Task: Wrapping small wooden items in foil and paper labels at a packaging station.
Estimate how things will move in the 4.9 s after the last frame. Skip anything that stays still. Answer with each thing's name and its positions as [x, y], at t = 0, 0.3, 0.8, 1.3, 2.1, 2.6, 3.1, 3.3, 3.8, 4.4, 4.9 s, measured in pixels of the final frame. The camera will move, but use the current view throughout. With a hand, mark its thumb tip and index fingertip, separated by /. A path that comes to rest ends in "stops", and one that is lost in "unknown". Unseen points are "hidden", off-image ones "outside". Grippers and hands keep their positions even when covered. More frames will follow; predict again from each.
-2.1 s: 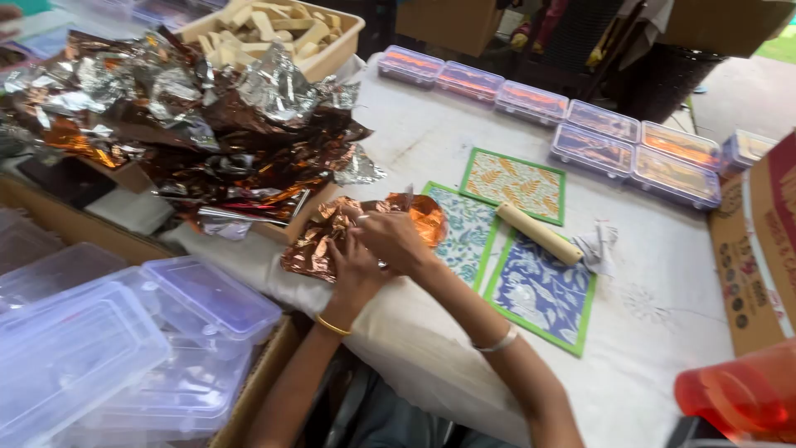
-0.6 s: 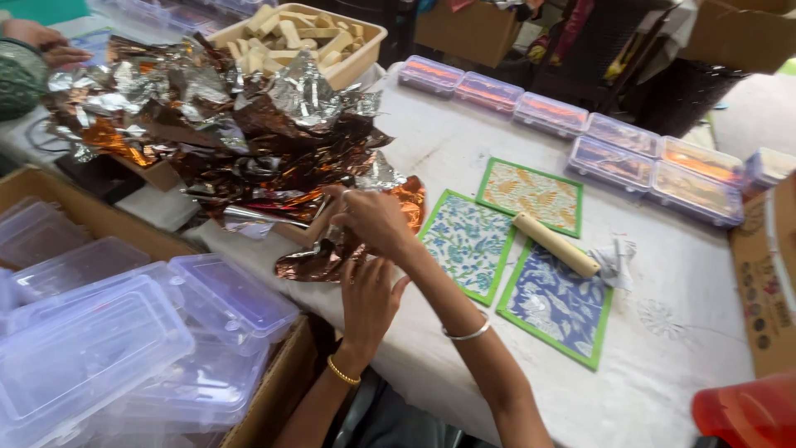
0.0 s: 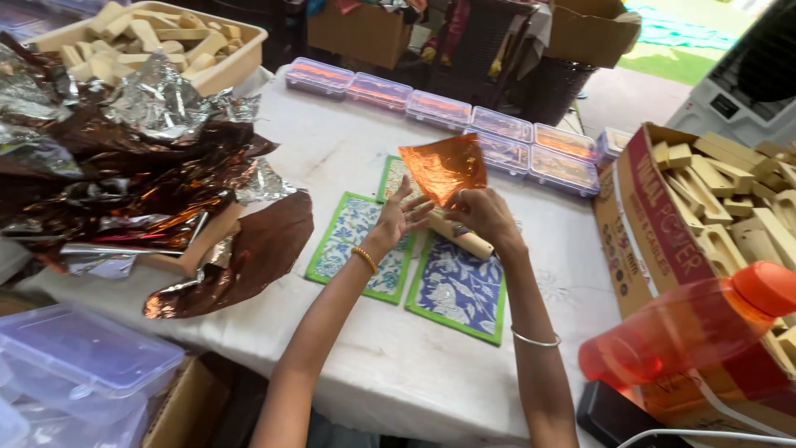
small copper and silver foil sheet: [444, 167] [420, 169] [432, 180] [410, 203] [426, 220] [407, 235] [408, 238] [409, 244] [412, 249] [413, 242] [448, 251]
rounded wooden piece: [458, 234] [458, 234] [458, 234] [458, 234] [458, 234] [460, 236] [465, 216] [474, 193] [461, 183] stops
left hand: [403, 178]/[411, 190] [412, 193]/[382, 176] [443, 206]/[427, 172] [444, 209]/[439, 201] [401, 199]/[387, 192] [389, 207]/[378, 183] [426, 250]/[411, 212] [444, 268]/[429, 225] [444, 263]/[428, 217] [474, 297]/[447, 246] [461, 268]/[448, 228]
right hand: [447, 214]/[450, 204] [450, 201]/[451, 195] [475, 202]/[486, 193] [441, 216]/[449, 190] [462, 191]/[482, 172] [450, 244]/[455, 217] [473, 242]/[478, 226] [478, 221]/[486, 204] [465, 208]/[474, 183] stops

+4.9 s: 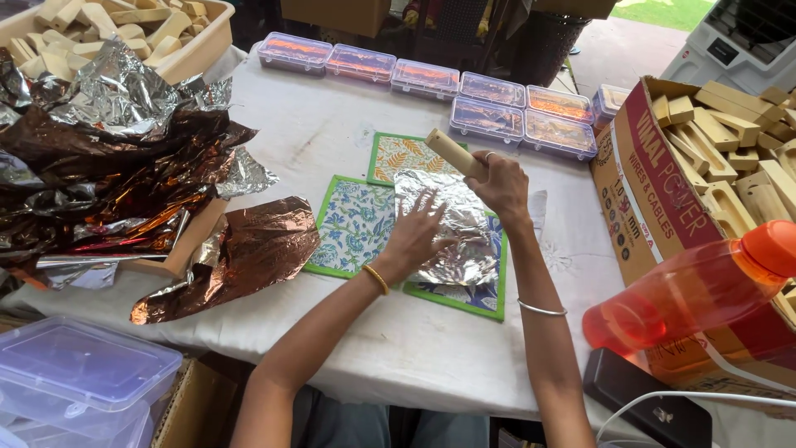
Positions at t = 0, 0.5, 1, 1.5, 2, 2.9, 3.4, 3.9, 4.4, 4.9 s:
small copper and silver foil sheet: [445, 228] [441, 246] [441, 255] [431, 253] [432, 250] [429, 254] [430, 253] [431, 240] [441, 195] [437, 201]
rounded wooden piece: [459, 157] [431, 178] [427, 195] [425, 194] [424, 194] [423, 202] [424, 202] [422, 207] hidden hidden
left hand: [460, 246]/[442, 203] [447, 278]/[440, 229] [442, 283]/[436, 235] [418, 224]/[397, 181] [420, 217]/[396, 175] [414, 213]/[388, 171] [411, 204]/[403, 189] [412, 213]/[411, 195] [397, 206]/[400, 196] [396, 215]/[392, 213]
right hand: [466, 180]/[473, 155] [446, 194]/[444, 172] [442, 210]/[442, 187] [438, 204]/[440, 190] [433, 202]/[439, 190] [432, 214]/[438, 195] [430, 214]/[441, 196] [439, 215]/[443, 197] [472, 216]/[466, 189] [467, 210]/[465, 201]

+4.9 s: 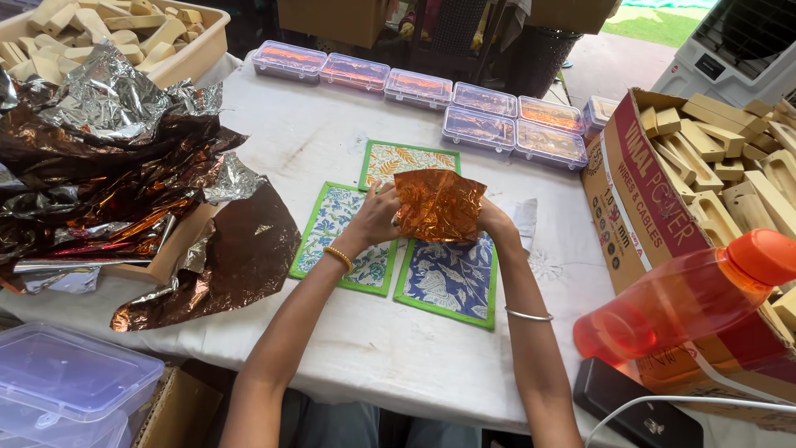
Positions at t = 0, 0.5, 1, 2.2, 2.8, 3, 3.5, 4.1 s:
small copper and silver foil sheet: [438, 207] [437, 249] [430, 264] [431, 252] [430, 242] [425, 238] [422, 235] [423, 229]
left hand: [397, 220]/[394, 219] [448, 284]/[456, 270] [452, 239]/[462, 238] [420, 229]/[410, 204] [419, 229]/[410, 200] [427, 226]/[414, 203] [415, 227]/[413, 202] [422, 223]/[414, 201]
right hand: [468, 216]/[466, 207] [442, 238]/[444, 215] [444, 235]/[445, 213] [439, 234]/[438, 210] [438, 219]/[436, 204] [438, 227]/[435, 206] [437, 228]/[436, 206] [434, 236]/[437, 212]

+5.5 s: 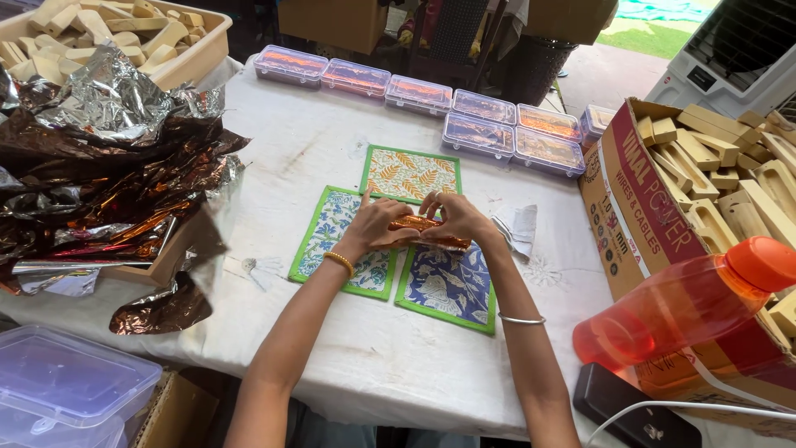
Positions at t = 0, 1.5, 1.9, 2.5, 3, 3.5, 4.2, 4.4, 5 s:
small copper and silver foil sheet: [423, 230] [427, 233] [428, 234] [433, 235] [429, 235] [494, 189] [504, 184] [507, 197] [507, 197]
left hand: [416, 236]/[410, 216] [418, 234]/[411, 212] [419, 232]/[413, 218] [418, 238]/[416, 215] [421, 250]/[413, 184] [423, 249]/[410, 188] [425, 249]/[413, 194] [424, 246]/[413, 197] [427, 236]/[415, 206]
right hand: [425, 234]/[423, 211] [423, 229]/[429, 215] [424, 228]/[429, 218] [427, 234]/[427, 218] [432, 244]/[428, 224] [490, 210]/[498, 198] [496, 197]/[500, 189] [537, 122]/[544, 109] outside

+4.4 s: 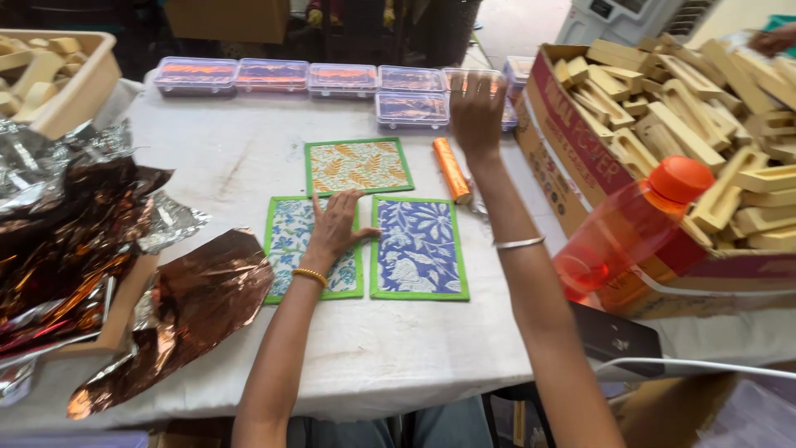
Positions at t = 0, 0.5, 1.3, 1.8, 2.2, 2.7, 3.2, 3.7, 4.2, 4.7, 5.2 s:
grooved wooden block: hidden hidden hidden hidden [791, 102] outside [531, 103] [375, 181] [374, 187] [381, 190] [376, 185]
grooved wooden block: hidden hidden outside outside outside outside [635, 38] [386, 197] [392, 200] [416, 194] [416, 194]
small white cloth: [476, 202] [476, 202] [476, 202] [476, 202] [476, 202] [476, 202] [476, 202] [476, 202] [476, 202] [486, 187] [499, 163]
left hand: [382, 234]/[361, 188] [383, 223]/[365, 196] [376, 221]/[362, 203] [372, 222]/[359, 203] [372, 222]/[359, 203] [373, 221]/[361, 203] [380, 218]/[370, 210] [365, 199]/[358, 191] [392, 234]/[388, 206] [391, 238]/[391, 224] [361, 216]/[361, 204]
right hand: [463, 90]/[466, 76] outside [760, 117]/[778, 100] outside [776, 134]/[783, 137] outside [546, 103]/[549, 111] [390, 207]/[382, 203] [425, 189]/[421, 181] [467, 180]/[484, 170] [512, 168]/[513, 169]

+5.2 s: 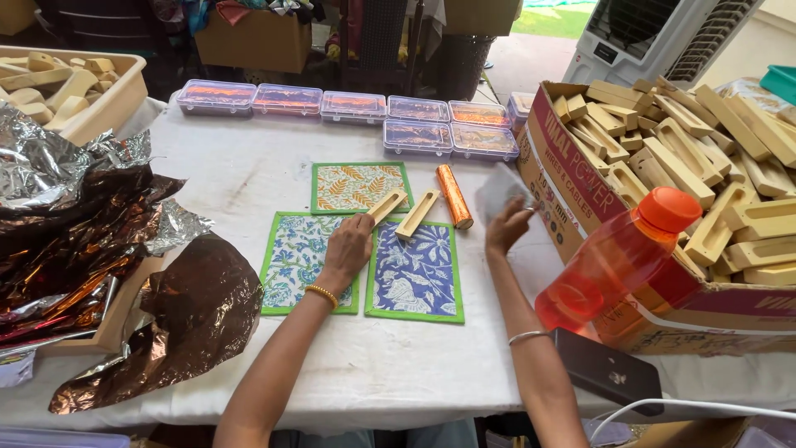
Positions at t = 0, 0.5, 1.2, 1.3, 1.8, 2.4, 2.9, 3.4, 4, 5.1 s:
grooved wooden block: [386, 207] [382, 210] [383, 237] [381, 234] [384, 228] [386, 227] [387, 236] [383, 235] [385, 233] [379, 237]
small white cloth: [504, 190] [409, 220] [410, 220] [405, 221] [399, 224] [414, 222] [418, 221] [414, 222] [415, 219] [401, 229]
left hand: [370, 235]/[370, 224] [370, 236]/[367, 222] [391, 249]/[382, 224] [389, 247]/[381, 222] [384, 243]/[381, 219] [374, 229]/[380, 221] stops
right hand: [516, 196]/[517, 197] [404, 236]/[397, 228] [403, 233]/[396, 223] [402, 239]/[393, 225] [397, 239]/[387, 226] [407, 230]/[401, 222] [418, 231]/[408, 223] [412, 234]/[403, 226] [411, 233]/[403, 225] [405, 239]/[394, 224]

